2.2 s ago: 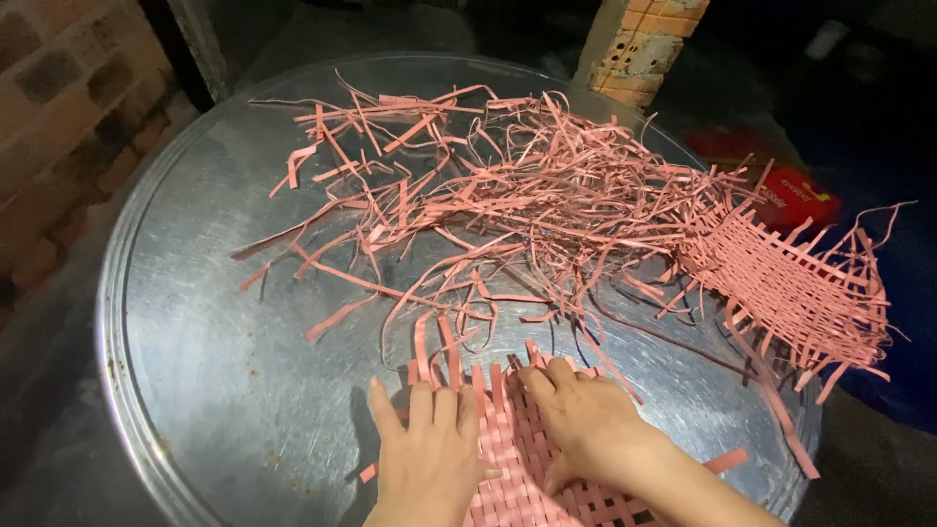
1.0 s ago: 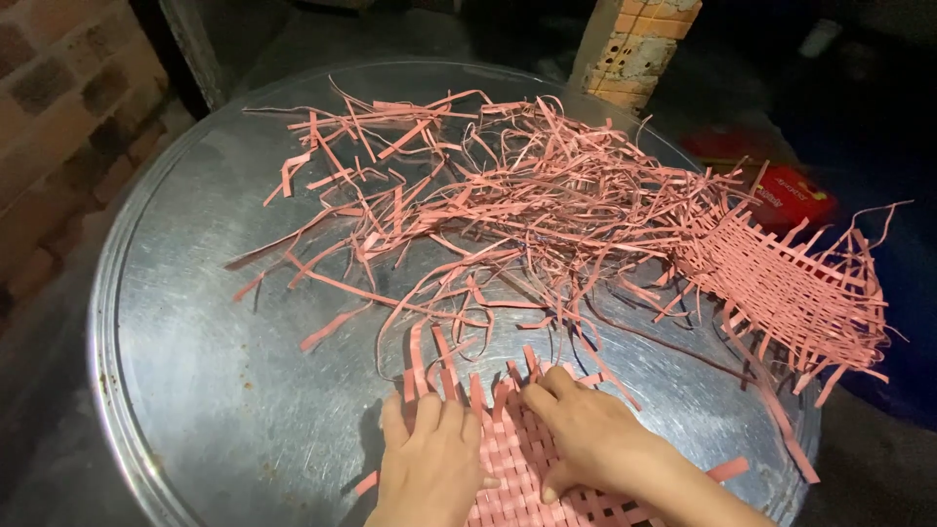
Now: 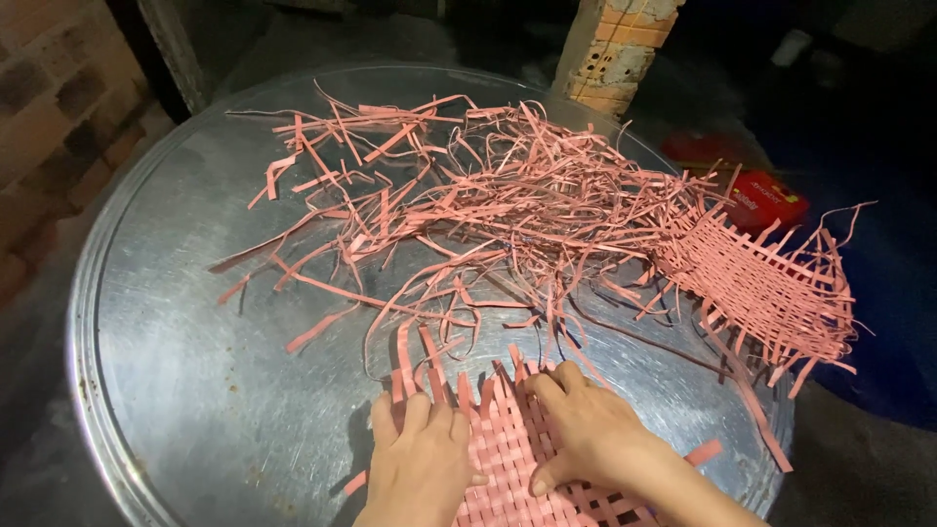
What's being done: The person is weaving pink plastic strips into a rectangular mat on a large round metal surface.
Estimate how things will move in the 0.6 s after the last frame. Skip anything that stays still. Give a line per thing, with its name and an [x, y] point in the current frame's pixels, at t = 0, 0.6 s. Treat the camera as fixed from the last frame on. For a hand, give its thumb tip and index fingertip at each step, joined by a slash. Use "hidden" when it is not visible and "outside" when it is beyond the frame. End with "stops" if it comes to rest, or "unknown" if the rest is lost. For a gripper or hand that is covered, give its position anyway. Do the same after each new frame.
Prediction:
left hand: [483, 477]/[450, 428] [478, 436]/[472, 445]
right hand: [544, 495]/[531, 393] [693, 523]/outside

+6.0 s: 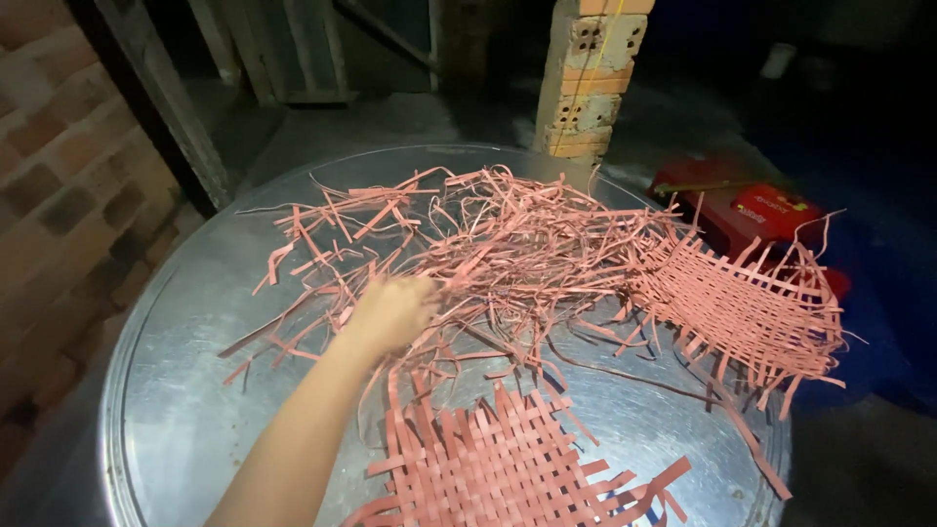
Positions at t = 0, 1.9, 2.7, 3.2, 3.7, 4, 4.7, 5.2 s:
single pink plastic strip: hidden [527, 304] [480, 464] [461, 500] [531, 355] [575, 338] [547, 354] [510, 331]
left hand: [428, 300]/[421, 306] [452, 337]/[460, 342] [380, 435]/[411, 430] [352, 440]/[379, 445] unknown

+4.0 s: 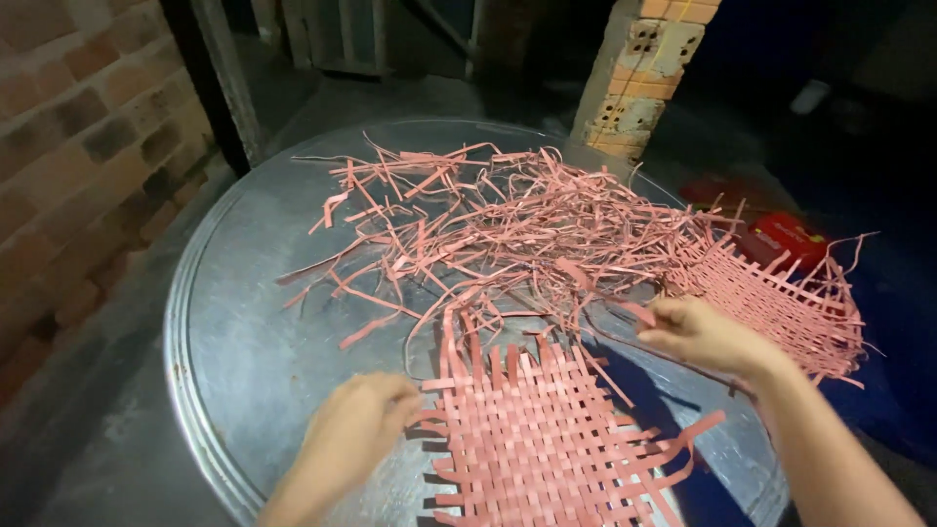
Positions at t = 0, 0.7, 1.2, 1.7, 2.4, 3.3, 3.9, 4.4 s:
pink woven mat in progress: [530, 446] [531, 446] [535, 439] [522, 439] [499, 442] [511, 442] [504, 454] [503, 459]
single pink plastic strip: [622, 305] [589, 320] [550, 299] [552, 303] [604, 327] [595, 325] [592, 345] [583, 356]
left hand: [422, 403]/[418, 410] [450, 386]/[446, 387] [451, 387]/[444, 386] [443, 375]/[437, 376] [417, 356]/[415, 356] [414, 352]/[412, 354] [421, 363]/[421, 364] [497, 439]/[512, 430]
right hand: [642, 342]/[654, 351] [595, 350]/[609, 357] [559, 312]/[581, 322] [565, 319]/[566, 313] [612, 353]/[616, 375] [599, 362]/[582, 350] [591, 396]/[605, 374] [585, 387]/[608, 386]

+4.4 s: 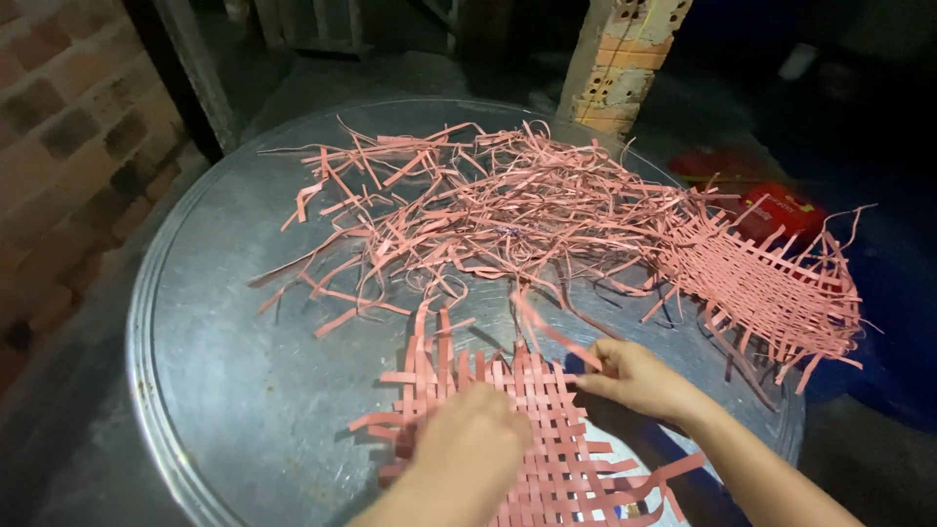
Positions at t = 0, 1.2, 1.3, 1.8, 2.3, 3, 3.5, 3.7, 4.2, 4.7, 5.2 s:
single pink plastic strip: [574, 348] [537, 358] [537, 369] [531, 365] [535, 370] [537, 369] stops
left hand: [485, 443]/[501, 433] [559, 466]/[527, 389] [563, 465]/[525, 387] [538, 460]/[501, 390] [520, 462]/[462, 384] [523, 457]/[463, 391] [521, 462]/[473, 403] [522, 461]/[474, 406] [520, 462]/[478, 397] [522, 460]/[474, 378] [531, 460]/[516, 388]
right hand: [577, 381]/[601, 379] [535, 366]/[554, 367] [539, 383]/[560, 378] [542, 390]/[560, 383] [540, 391]/[551, 387] [539, 389]/[551, 386] [536, 387]/[557, 395] [536, 388]/[556, 396] [537, 388]/[559, 397] [538, 388]/[554, 394] [538, 389]/[546, 390]

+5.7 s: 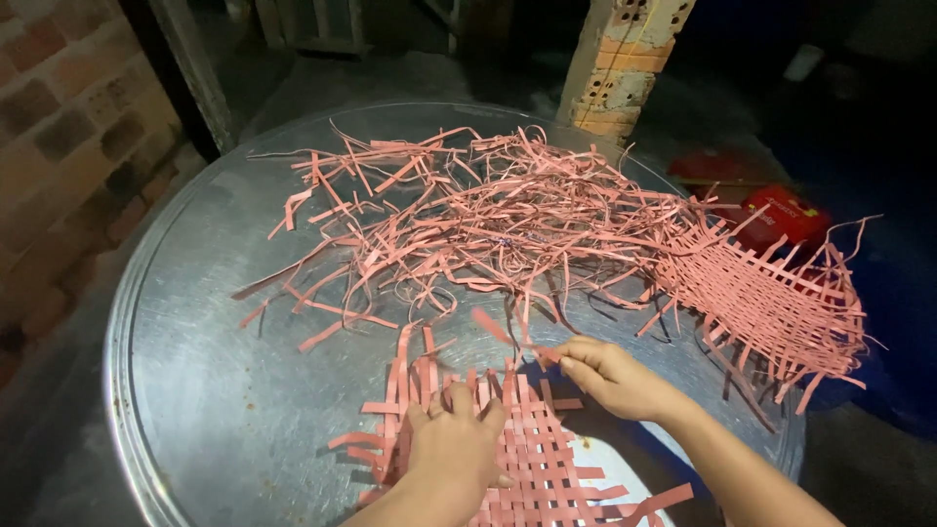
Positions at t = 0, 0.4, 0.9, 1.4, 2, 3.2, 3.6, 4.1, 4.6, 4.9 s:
single pink plastic strip: [542, 351] [527, 359] [513, 362] [515, 363] [498, 363] [500, 361] [500, 374] [497, 377] stops
left hand: [512, 485]/[493, 409] [513, 485]/[493, 409] [506, 486]/[491, 402] [522, 469]/[514, 405] [537, 468]/[512, 407] [540, 466]/[510, 411] [539, 466]/[510, 405] [538, 464]/[511, 411] [535, 470]/[513, 390] [539, 465]/[512, 385]
right hand: [561, 362]/[540, 364] [553, 371]/[551, 380] [548, 377]/[544, 389] [550, 379]/[547, 390] [530, 372]/[532, 382] [530, 369]/[538, 377] [519, 380]/[531, 401] [548, 381]/[522, 372] [535, 384]/[534, 392] [538, 384]/[538, 381]

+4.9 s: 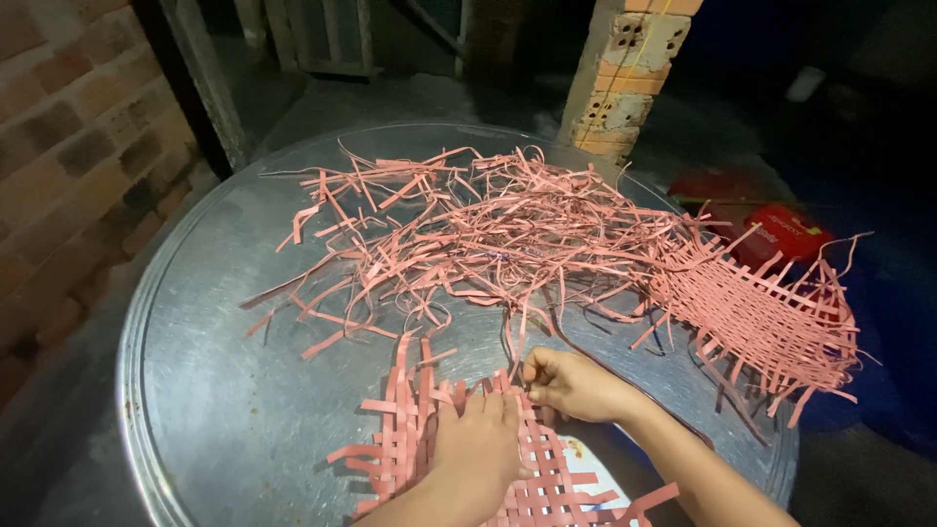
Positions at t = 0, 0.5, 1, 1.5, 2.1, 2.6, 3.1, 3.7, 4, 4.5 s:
single pink plastic strip: [493, 389] [490, 392] [491, 398] [481, 399] [477, 401] [465, 399] stops
left hand: [532, 472]/[507, 394] [530, 477]/[505, 411] [531, 474]/[507, 405] [531, 476]/[508, 402] [530, 478]/[511, 403] [530, 479]/[510, 397] [529, 481]/[504, 417] [531, 479]/[503, 419] [505, 456]/[504, 412] [418, 391]/[443, 381]
right hand: [531, 392]/[531, 389] [527, 396]/[529, 387] [565, 395]/[573, 400] [551, 392]/[560, 397] [569, 395]/[572, 397] [550, 398]/[559, 405] [564, 397]/[565, 391] [531, 396]/[529, 399] [525, 402]/[517, 402] [520, 402]/[514, 399]

